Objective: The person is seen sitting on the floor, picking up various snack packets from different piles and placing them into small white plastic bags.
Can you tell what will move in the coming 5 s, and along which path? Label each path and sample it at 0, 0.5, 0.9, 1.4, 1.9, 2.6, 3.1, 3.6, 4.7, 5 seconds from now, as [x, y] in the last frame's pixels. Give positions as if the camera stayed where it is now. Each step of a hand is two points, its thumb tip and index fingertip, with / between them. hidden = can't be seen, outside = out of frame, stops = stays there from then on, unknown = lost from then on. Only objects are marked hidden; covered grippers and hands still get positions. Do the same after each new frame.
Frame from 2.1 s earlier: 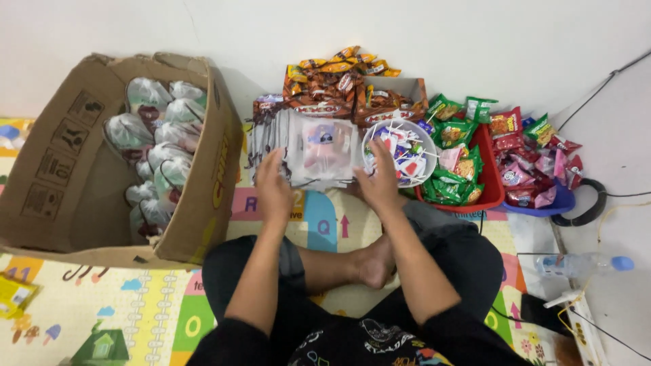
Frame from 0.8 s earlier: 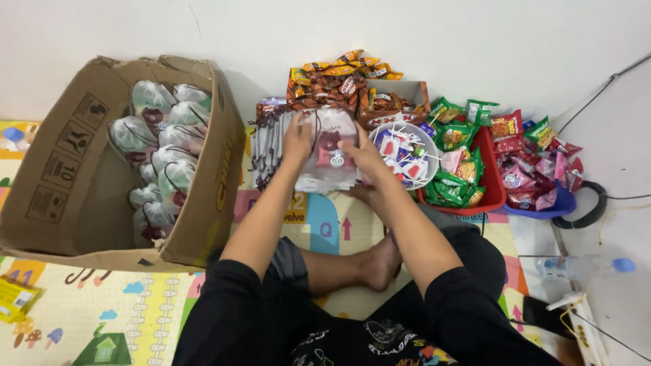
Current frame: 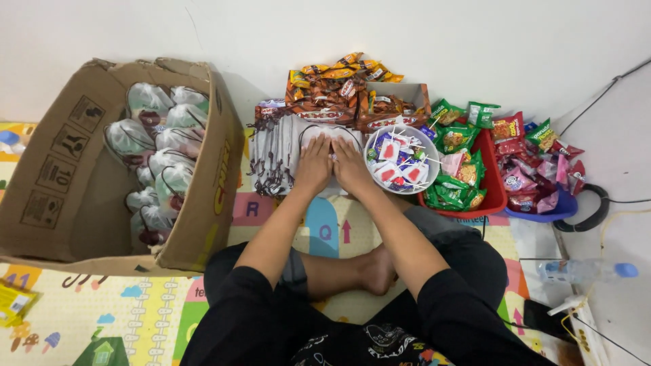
filled white drawstring bag with bear print: [331, 142] [329, 143] [334, 145] [332, 159] [313, 133] [94, 119] [121, 149] [114, 165] stops
white drawstring bag with bear print: hidden hidden hidden hidden hidden [316, 148] [316, 148] [316, 148] [327, 143] [333, 107]
left hand: [331, 158]/[329, 138] [311, 139]/[287, 122] [329, 126]/[326, 112] [329, 130]/[326, 118] [315, 167]/[291, 119] [104, 140]/[65, 119] [119, 165]/[87, 150] [173, 104]/[159, 80] [293, 134]/[292, 132] [318, 138]/[315, 147]
right hand: [334, 161]/[333, 140] [342, 168]/[367, 134] [352, 163]/[385, 132] [337, 180]/[349, 155] [314, 168]/[338, 139] [335, 166]/[347, 139] [349, 175]/[358, 152] [341, 175]/[340, 160] [317, 197]/[321, 159] [332, 179]/[345, 148]

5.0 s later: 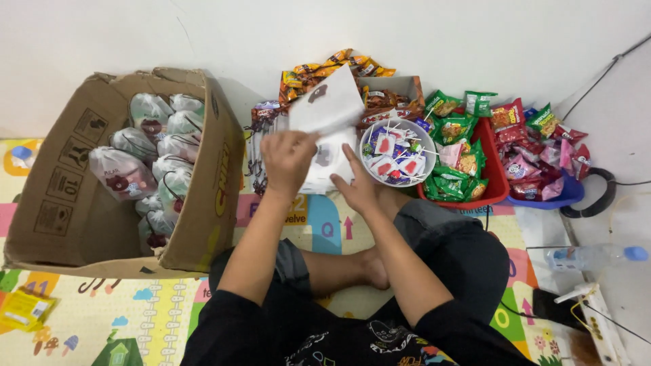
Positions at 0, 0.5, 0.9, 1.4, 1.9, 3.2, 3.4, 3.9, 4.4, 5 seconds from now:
white drawstring bag with bear print: [325, 104] [320, 146] [321, 150] [328, 147] [328, 150] [328, 145] [333, 148] stops
green Garuda Rosta snack packet: hidden hidden hidden hidden hidden hidden hidden [451, 174] [425, 179] [387, 185]
left hand: [313, 136]/[311, 144] [322, 184]/[325, 181] [319, 179]/[318, 177] [319, 155]/[317, 161] [321, 162]/[321, 165] [321, 162]/[322, 159] [331, 167]/[317, 148] [352, 178]/[346, 158] [393, 190]/[397, 181] [360, 184]/[361, 183]
right hand: [331, 175]/[342, 144] [337, 198]/[354, 166] [340, 202]/[354, 171] [326, 190]/[324, 185] [330, 185]/[327, 179] [329, 195]/[321, 180] [428, 161]/[428, 168] [462, 172]/[463, 164] [447, 194]/[440, 190] [408, 186]/[413, 179]

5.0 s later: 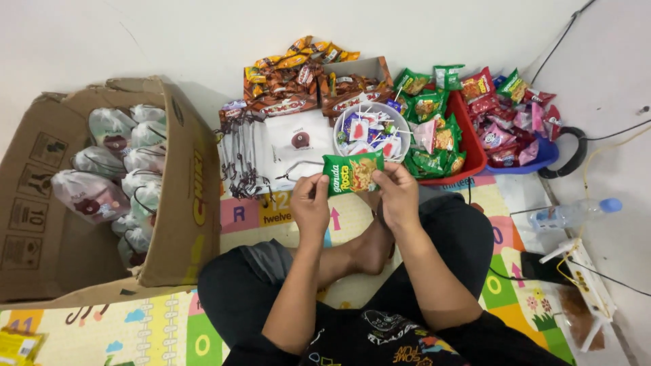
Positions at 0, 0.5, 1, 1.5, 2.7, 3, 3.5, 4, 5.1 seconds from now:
green Garuda Rosta snack packet: [353, 174] [353, 181] [368, 132] [355, 105] [348, 103] stops
pink Hello Panda snack packet: hidden hidden hidden hidden hidden [519, 145] [488, 115] [371, 166] [366, 123]
left hand: [325, 176]/[326, 175] [318, 177]/[326, 177] [321, 175]/[306, 163] [319, 174]/[297, 158] [341, 158]/[323, 139] [344, 152]/[326, 134] [357, 158]/[353, 146] [364, 174]/[353, 161] [309, 176]/[301, 161]
right hand: [375, 172]/[379, 165] [382, 174]/[379, 169] [369, 139]/[392, 115] [359, 109]/[367, 85] [505, 150]/[521, 140] [498, 155]/[513, 153] [481, 141]/[482, 126] [403, 170]/[399, 162] [369, 132]/[378, 120]

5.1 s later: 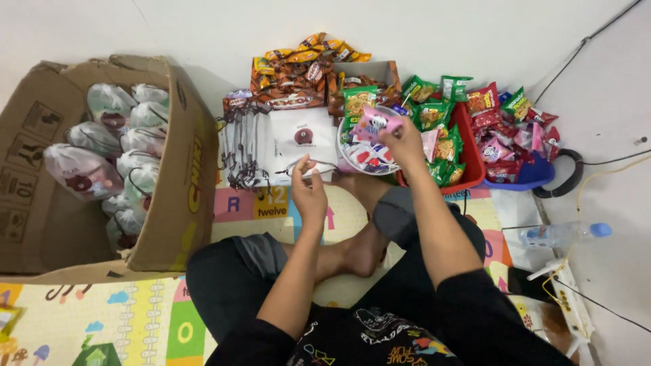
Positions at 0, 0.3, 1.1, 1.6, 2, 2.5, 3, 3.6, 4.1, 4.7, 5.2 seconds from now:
green Garuda Rosta snack packet: [359, 103] [359, 103] [354, 101] [327, 186] [333, 177] [313, 142] [305, 135] stops
pink Hello Panda snack packet: [377, 124] [361, 129] [359, 128] [359, 128] [359, 128] [359, 128] [359, 128] [359, 128] [359, 128] [344, 150] [334, 194]
left hand: [314, 172]/[307, 156] [302, 168]/[299, 152] [291, 171]/[290, 158] [292, 165]/[294, 159] [300, 171]/[306, 165] [296, 176]/[306, 172] [295, 177]/[303, 172] [306, 177]/[318, 172] [310, 180]/[304, 155] [319, 174]/[319, 159] [318, 183]/[317, 175]
right hand: [378, 134]/[388, 122] [366, 137]/[372, 118] [366, 99]/[354, 88] [344, 187]/[348, 180] [333, 197]/[345, 177] [320, 177]/[317, 173] [314, 166]/[313, 162] [320, 172]/[314, 167] [372, 141]/[374, 140] [366, 157]/[369, 155] [344, 209]/[345, 208]

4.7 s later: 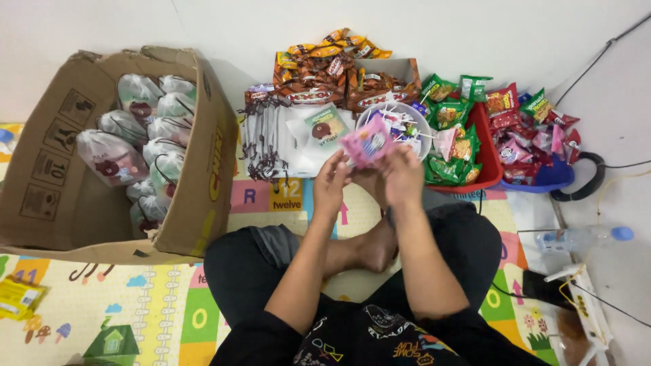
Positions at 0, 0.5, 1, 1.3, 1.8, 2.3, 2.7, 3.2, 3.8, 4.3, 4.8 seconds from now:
white drawstring bag with bear print: [321, 137] [321, 137] [324, 133] [327, 133] [325, 135] [332, 141] [332, 144] [331, 149] [335, 137] [326, 133] [327, 131]
green Garuda Rosta snack packet: [325, 125] [325, 125] [325, 125] [327, 122] [328, 126] [335, 126] [337, 128] [339, 129] [326, 126] [311, 126] [317, 125]
pink Hello Panda snack packet: [367, 141] [355, 186] [354, 167] [337, 144] [322, 140] [322, 135] [319, 135] [310, 135] [345, 123] [339, 121] [344, 116]
left hand: [342, 164]/[342, 150] [339, 175]/[338, 167] [333, 165]/[336, 161] [335, 165]/[343, 161] [343, 170]/[348, 166] [320, 161]/[309, 154] [317, 141]/[317, 144] [322, 141]/[320, 144] [325, 134]/[312, 116] [341, 149]/[329, 134] [336, 148]/[324, 125]
right hand: [389, 149]/[391, 148] [363, 202]/[364, 200] [357, 181]/[357, 179] [343, 162]/[345, 160] [337, 157]/[331, 156] [342, 167]/[338, 164] [341, 173]/[337, 170] [347, 186]/[343, 182] [356, 132]/[334, 132] [353, 136]/[340, 142] [392, 74]/[392, 72]

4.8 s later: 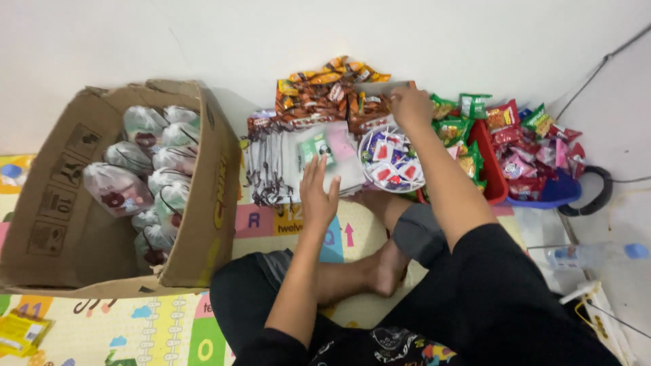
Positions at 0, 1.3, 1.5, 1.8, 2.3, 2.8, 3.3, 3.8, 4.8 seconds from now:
brown chocolate snack bar: hidden [358, 214] [368, 221] [366, 213] [351, 213] [348, 167] [346, 156] [346, 143] [348, 141]
left hand: [338, 177]/[325, 155] [340, 192]/[341, 194] [352, 200]/[352, 197] [333, 202]/[334, 184] [331, 184]/[338, 176] [336, 192]/[341, 187] [339, 187]/[345, 182] [340, 186]/[345, 181] [343, 200]/[332, 177]
right hand: [390, 98]/[390, 96] [368, 216]/[371, 205] [374, 224]/[376, 218] [373, 220]/[377, 217] [360, 218]/[366, 215] [352, 180]/[362, 180] [341, 182]/[339, 181] [339, 180]/[342, 176] [400, 143]/[388, 135]

